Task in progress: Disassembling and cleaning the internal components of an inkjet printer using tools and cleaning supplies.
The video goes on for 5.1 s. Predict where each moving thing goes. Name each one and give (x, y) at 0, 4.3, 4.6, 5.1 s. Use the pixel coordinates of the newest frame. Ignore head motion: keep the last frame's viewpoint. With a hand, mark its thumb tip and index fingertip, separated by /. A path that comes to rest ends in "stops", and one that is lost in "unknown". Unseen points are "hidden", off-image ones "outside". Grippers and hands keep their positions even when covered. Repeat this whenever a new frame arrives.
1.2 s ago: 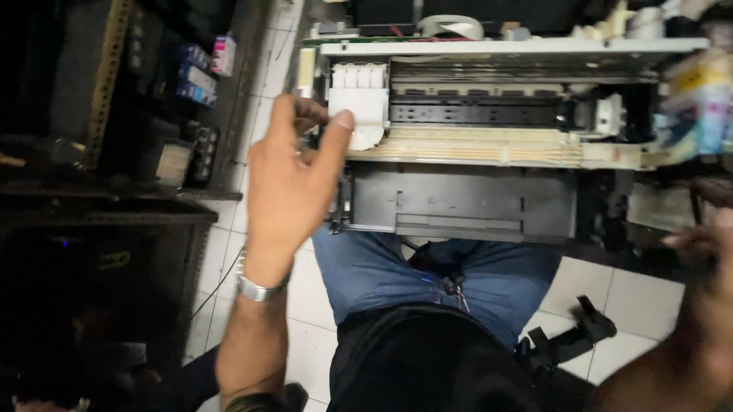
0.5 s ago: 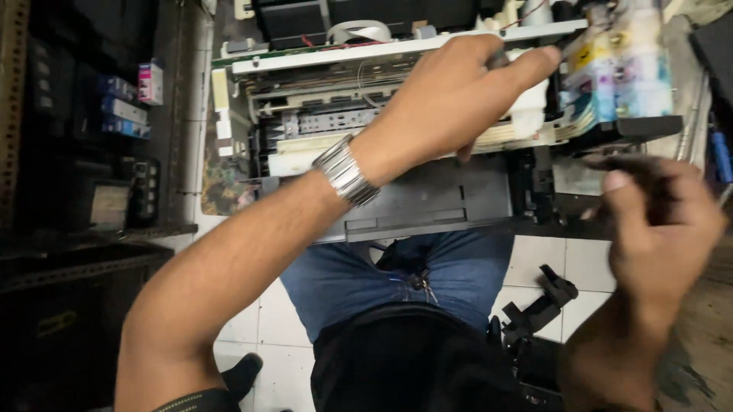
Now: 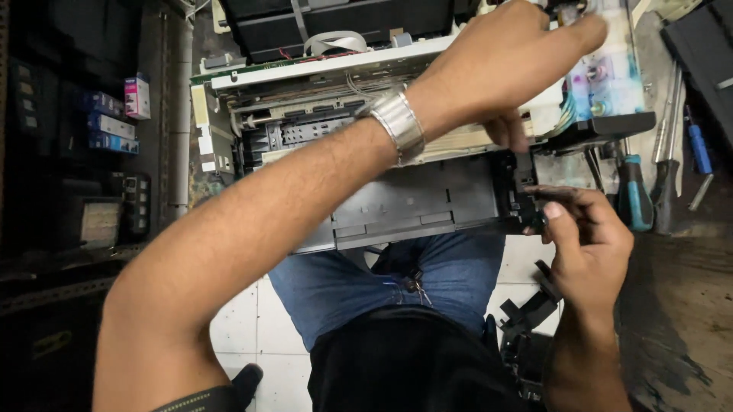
white print head carriage: (547, 97) hidden (524, 86) (524, 86)
left hand: (593, 31)/(535, 77) (543, 76)/(526, 77) (458, 154)/(450, 107) (447, 149)/(428, 124)
right hand: (553, 206)/(551, 199) (542, 221)/(552, 211) (587, 216)/(583, 221) (487, 180)/(488, 184)

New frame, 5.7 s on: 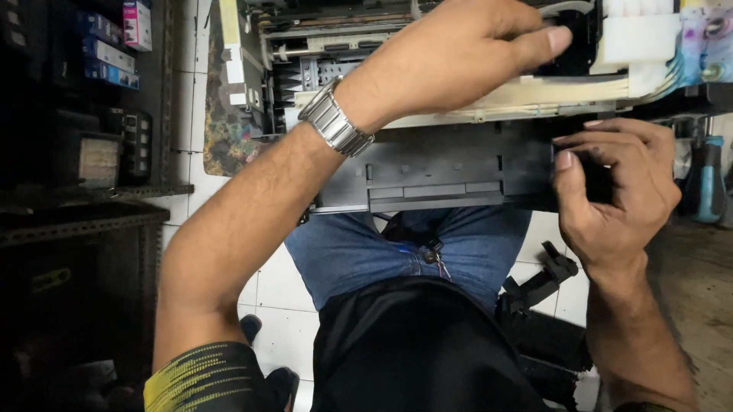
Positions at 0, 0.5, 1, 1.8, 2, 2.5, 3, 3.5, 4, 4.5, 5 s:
white print head carriage: (638, 32) (638, 32) (638, 32) (638, 32) (638, 32) (638, 32) (638, 32) (638, 32) (638, 32) (394, 49) (291, 58)
left hand: (563, 38)/(500, 67) outside/(542, 58) outside/(497, 38) outside/(479, 24) (493, 24)/(451, 75) (476, 40)/(435, 85) (484, 37)/(467, 54) (344, 135)/(353, 81) (336, 198)/(342, 184) (327, 202)/(333, 187) (325, 214)/(339, 189)
right hand: (569, 145)/(575, 154) (716, 276)/(645, 329) (668, 157)/(585, 211) (628, 142)/(572, 187) (572, 173)/(544, 225) (475, 177)/(454, 223) (536, 187)/(493, 230) outside outside outside/(480, 50) (380, 83)/(402, 54)

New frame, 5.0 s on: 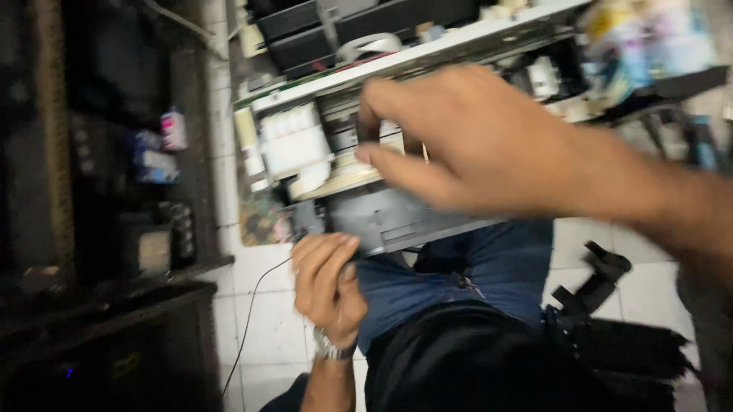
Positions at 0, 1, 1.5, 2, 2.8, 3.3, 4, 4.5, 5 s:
white tissue: hidden hidden hidden outside (435, 115) (412, 83) (463, 156) (472, 166) (476, 186)
spray bottle with blue nozzle: hidden hidden hidden hidden hidden hidden (555, 282) (509, 259) (512, 264)
left hand: (347, 267)/(356, 243) (455, 250)/(458, 239) (464, 243)/(461, 237) (473, 235)/(465, 210) (392, 166)/(392, 119) (407, 145)/(391, 116) (449, 178)/(448, 137) (444, 190)/(449, 149) (458, 204)/(468, 170)

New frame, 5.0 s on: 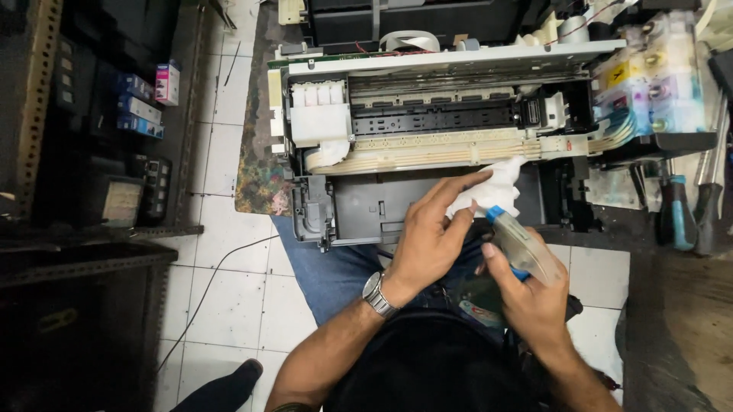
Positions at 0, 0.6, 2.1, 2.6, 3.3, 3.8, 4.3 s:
white tissue: (493, 190) (492, 193) (495, 191) (498, 198) (495, 222) (470, 198) (472, 201)
spray bottle with blue nozzle: (504, 272) (515, 275) (525, 267) (527, 265) (590, 292) hidden hidden
left hand: (471, 204)/(488, 174) (471, 209)/(485, 174) (473, 211)/(488, 173) (486, 212)/(493, 182) (479, 226)/(493, 202) (455, 207)/(462, 180) (459, 209)/(463, 181)
right hand: (489, 246)/(492, 237) (489, 248)/(497, 253) (499, 244)/(515, 245) (506, 245)/(519, 246) (562, 275)/(564, 264) unknown

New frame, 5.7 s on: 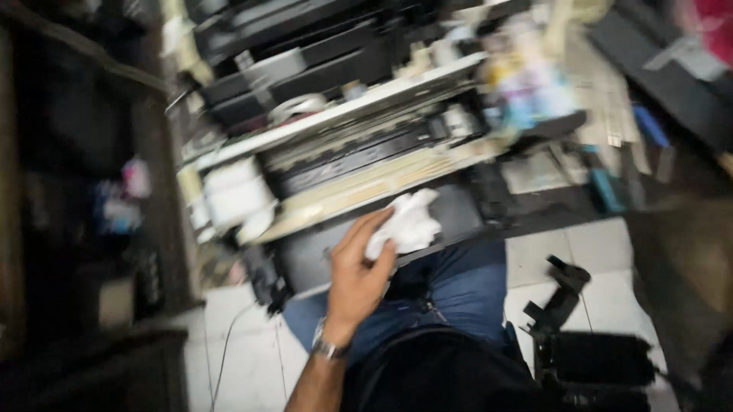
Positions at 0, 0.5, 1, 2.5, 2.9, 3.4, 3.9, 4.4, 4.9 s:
white tissue: (407, 224) (386, 226) (391, 240) (337, 214) (369, 203) (368, 204) (372, 202) (363, 200) (338, 229)
left hand: (390, 241)/(392, 211) (377, 246)/(375, 213) (371, 252)/(379, 218) (330, 253)/(332, 253) (328, 251)/(330, 257) (330, 251)/(330, 258) (330, 254)/(331, 258) stops

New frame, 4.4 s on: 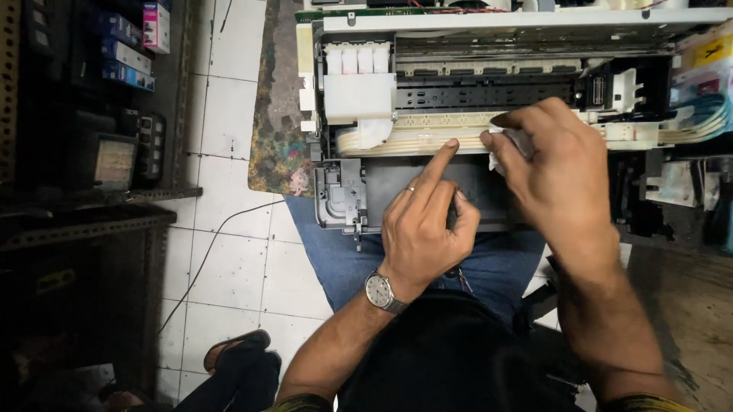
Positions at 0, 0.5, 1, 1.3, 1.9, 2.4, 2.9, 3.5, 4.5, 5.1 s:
white tissue: (505, 147) (480, 171) (542, 209) (575, 280) (581, 150) (578, 155) hidden hidden (600, 126) (611, 121)
left hand: (454, 196)/(453, 201) (453, 202)/(452, 206) (456, 205)/(454, 213) (470, 209)/(470, 213) (549, 202)/(531, 216) (555, 194)/(531, 214) (551, 194)/(525, 216) stops
right hand: (484, 137)/(507, 126) (480, 159)/(486, 153) (549, 195)/(537, 175) (580, 266)/(558, 246) (590, 152)/(575, 135) (587, 149)/(575, 139) (573, 163)/(561, 141) (576, 147)/(572, 129) (605, 145)/(611, 108) (600, 139)/(612, 106)

